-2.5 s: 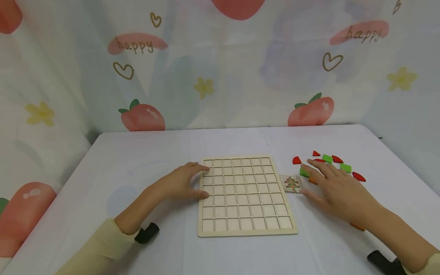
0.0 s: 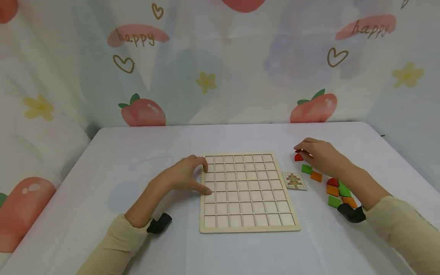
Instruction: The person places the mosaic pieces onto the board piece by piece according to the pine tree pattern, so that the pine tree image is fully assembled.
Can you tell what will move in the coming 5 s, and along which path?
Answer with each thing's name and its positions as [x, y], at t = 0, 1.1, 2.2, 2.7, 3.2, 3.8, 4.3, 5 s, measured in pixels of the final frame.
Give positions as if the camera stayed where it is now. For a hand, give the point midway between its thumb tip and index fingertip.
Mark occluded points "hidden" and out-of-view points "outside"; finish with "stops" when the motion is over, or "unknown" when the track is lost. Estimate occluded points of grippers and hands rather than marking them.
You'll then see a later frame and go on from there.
red triangle tile: [298, 150] [258, 155] [239, 159] stops
right hand: [304, 154] [264, 157] [246, 160] [246, 159] [258, 157] [288, 157] [306, 166] [313, 170]

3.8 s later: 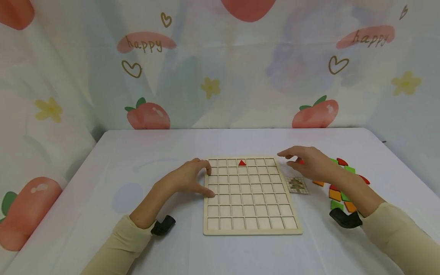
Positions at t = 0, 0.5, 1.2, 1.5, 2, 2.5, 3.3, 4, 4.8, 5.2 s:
green square tile: [309, 173] [309, 173] [309, 173] [309, 173] [303, 172] [288, 168] [252, 171] [242, 170] stops
right hand: [290, 161] [308, 170] [315, 174] [314, 174] [310, 176] [296, 171] [262, 176] [252, 175] [270, 172] [290, 169]

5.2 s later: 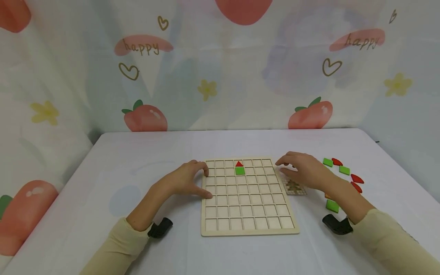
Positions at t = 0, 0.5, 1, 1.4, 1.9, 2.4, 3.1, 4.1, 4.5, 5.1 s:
red quarter-circle tile: [297, 162] [297, 162] [297, 164] [297, 164] [288, 165] [268, 169] [251, 170] stops
right hand: [286, 169] [302, 166] [302, 165] [302, 167] [294, 170] [274, 175] [258, 175] [274, 173] [293, 170] [315, 167]

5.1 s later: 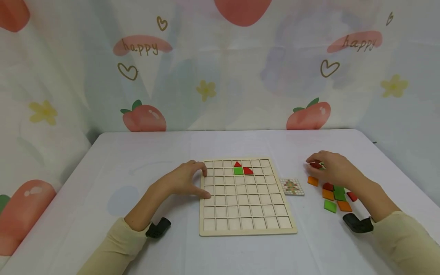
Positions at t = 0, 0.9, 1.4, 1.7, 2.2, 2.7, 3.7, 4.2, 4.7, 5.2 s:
red quarter-circle tile: [316, 165] [315, 165] [304, 163] [289, 164] [267, 168] [247, 169] [229, 173] stops
right hand: [313, 167] [319, 168] [307, 167] [294, 169] [273, 172] [253, 173] [237, 175] [235, 175] [242, 174] [272, 170]

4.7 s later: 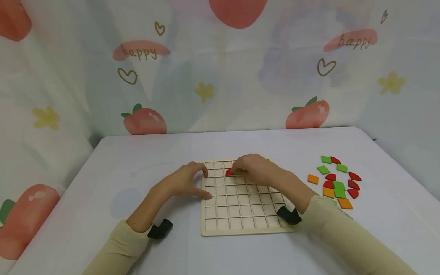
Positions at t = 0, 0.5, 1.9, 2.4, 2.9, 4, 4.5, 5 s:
right hand: [242, 174] [272, 169] [314, 165] [322, 164] [328, 165] [335, 166] [344, 166] [348, 167]

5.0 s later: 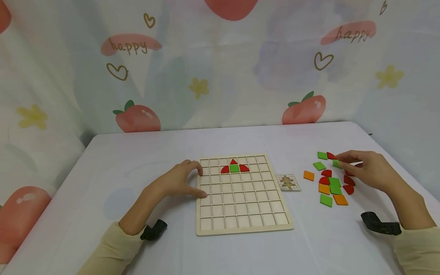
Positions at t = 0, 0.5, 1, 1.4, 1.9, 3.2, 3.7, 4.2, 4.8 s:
orange square tile: [309, 176] [309, 176] [309, 176] [309, 176] [308, 176] [283, 175] [256, 177] [240, 179] [235, 178]
right hand: [344, 163] [346, 165] [342, 165] [326, 171] [318, 178] [294, 180] [268, 182] [251, 182] [246, 182]

